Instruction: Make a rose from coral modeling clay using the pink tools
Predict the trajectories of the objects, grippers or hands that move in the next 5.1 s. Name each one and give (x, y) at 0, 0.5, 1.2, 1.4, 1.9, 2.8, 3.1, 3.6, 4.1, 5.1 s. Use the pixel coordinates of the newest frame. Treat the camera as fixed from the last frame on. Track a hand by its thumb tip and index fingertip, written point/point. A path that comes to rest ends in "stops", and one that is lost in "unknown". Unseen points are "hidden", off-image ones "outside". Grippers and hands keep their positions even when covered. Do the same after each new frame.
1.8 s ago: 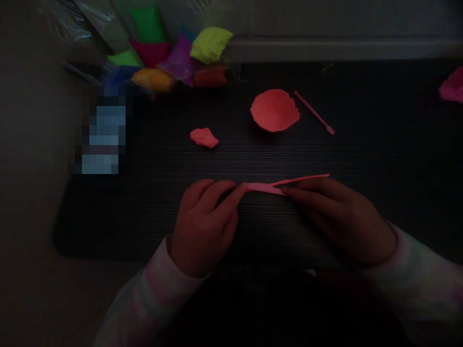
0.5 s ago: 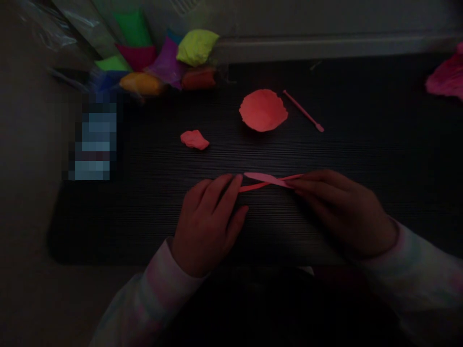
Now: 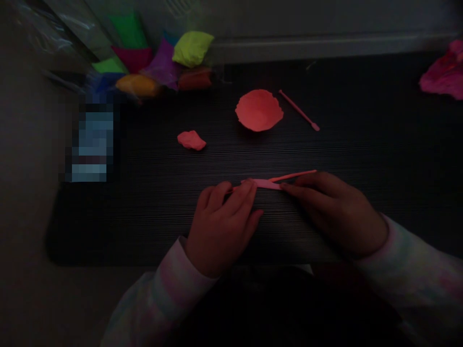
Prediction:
pink plastic clay knife: (278, 187) (281, 186) (291, 183) (291, 184) (303, 176) (302, 182) (315, 177) (314, 179) (330, 174) (340, 172)
left hand: (255, 214)/(258, 185) (257, 213)/(253, 180) (277, 211)/(276, 182) (277, 208)/(277, 183) (274, 202)/(267, 169) (300, 208)/(292, 177) (315, 210)/(306, 173) (316, 205)/(307, 176) (306, 194)/(298, 163) (319, 201)/(317, 169)
right hand: (301, 199)/(280, 190) (302, 197)/(281, 186) (313, 197)/(294, 186) (312, 197)/(294, 188) (324, 190)/(305, 178) (323, 193)/(305, 183) (338, 190)/(318, 179) (333, 192)/(316, 181) (348, 183)/(328, 176) (355, 185)/(341, 177)

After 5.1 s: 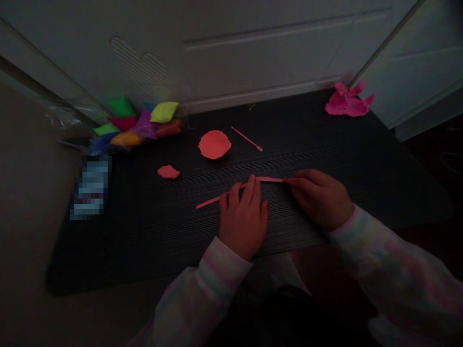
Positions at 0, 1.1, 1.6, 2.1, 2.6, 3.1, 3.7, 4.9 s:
pink plastic clay knife: (282, 180) (280, 181) (283, 177) (294, 167) (285, 174) (286, 181) stops
left hand: (266, 204)/(262, 181) (269, 200)/(265, 184) (242, 194)/(239, 183) (241, 198)/(242, 194) (219, 220)/(219, 205) (232, 224)/(232, 209) (274, 203)/(270, 185) (267, 207)/(257, 184)
right hand: (293, 188)/(284, 183) (290, 189)/(281, 184) (294, 182)/(282, 177) (303, 172)/(294, 167) (293, 181)/(281, 175) (295, 189)/(288, 185) (294, 189)/(287, 186) (289, 186)/(284, 182)

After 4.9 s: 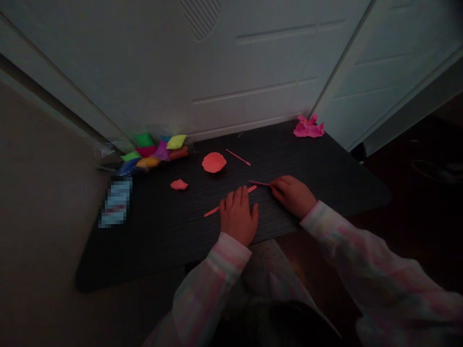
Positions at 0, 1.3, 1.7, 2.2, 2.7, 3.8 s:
pink plastic clay knife: (270, 185) (259, 194) (256, 193) (252, 192) (240, 201) (238, 199)
left hand: (255, 205)/(247, 189) (251, 207)/(249, 194) (246, 208)/(242, 195) (227, 208)/(226, 195) (217, 211)/(220, 201) (202, 213)/(205, 215)
right hand: (272, 189)/(269, 187) (261, 198)/(258, 196) (258, 199)/(259, 199) (255, 196)/(254, 194) (242, 200)/(242, 201) (241, 196)/(247, 203)

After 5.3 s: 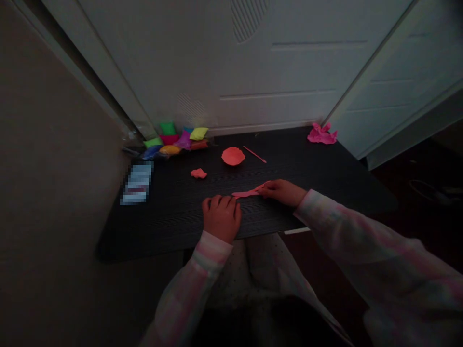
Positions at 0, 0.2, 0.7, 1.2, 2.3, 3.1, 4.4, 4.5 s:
pink plastic clay knife: (255, 193) (258, 188) (258, 192) (259, 193) (264, 192) (267, 191) (270, 190) (272, 187)
left hand: (239, 206)/(238, 200) (239, 206)/(238, 201) (244, 207)/(244, 194) (250, 203)/(250, 195) (256, 201)/(256, 193) (259, 201)/(261, 190) (263, 196)/(267, 188) (261, 194)/(264, 184)
right hand: (258, 191)/(261, 199) (261, 188)/(267, 197) (259, 192)/(265, 199) (259, 192)/(267, 199) (264, 192)/(273, 200) (269, 190)/(277, 199) (272, 188)/(280, 198) (275, 186)/(281, 197)

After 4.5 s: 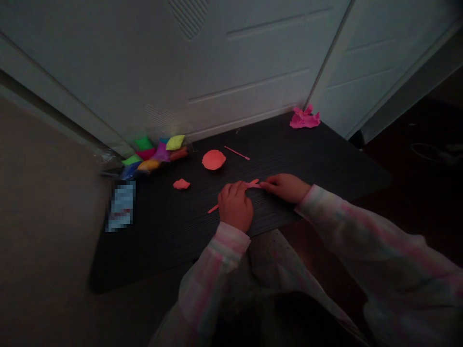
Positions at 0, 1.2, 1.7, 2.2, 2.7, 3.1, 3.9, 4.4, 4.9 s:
pink plastic clay knife: (258, 186) (270, 180) (268, 184) (256, 187) (235, 201) (235, 201) (236, 205) (231, 206) (232, 209)
left hand: (245, 196)/(247, 184) (253, 191)/(251, 178) (261, 190)/(261, 181) (210, 209)/(210, 198) (217, 222)/(219, 205) (224, 214)/(227, 203) (219, 217)/(221, 206) (204, 220)/(207, 206) (211, 221)/(215, 209)
right hand: (259, 185)/(268, 194) (273, 180)/(279, 189) (271, 182)/(278, 190) (261, 185)/(268, 196) (236, 202)/(249, 208) (235, 203)/(248, 208) (235, 205)/(250, 209) (233, 204)/(246, 211) (232, 208)/(247, 212)

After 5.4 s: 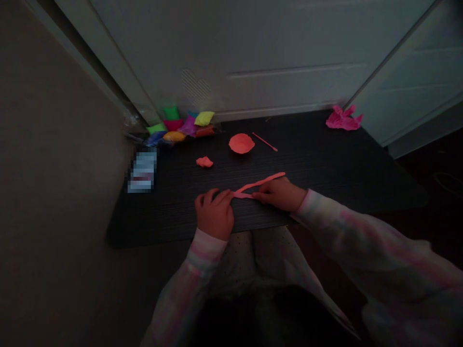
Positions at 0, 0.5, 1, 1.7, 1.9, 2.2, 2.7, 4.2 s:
pink plastic clay knife: (252, 197) (251, 196) (249, 200) (249, 199) (250, 198) (252, 196) (252, 196) (262, 191)
left hand: (228, 204)/(235, 193) (222, 201)/(228, 189) (227, 205)/(233, 199) (229, 205)/(235, 196) (227, 204)/(232, 193) (230, 204)/(235, 190) (231, 202)/(235, 190) (253, 200)/(254, 187)
right hand: (251, 196)/(264, 204) (253, 195)/(264, 206) (250, 200)/(263, 206) (249, 200)/(263, 205) (251, 198)/(264, 207) (253, 195)/(264, 205) (254, 195)/(264, 205) (264, 191)/(272, 199)

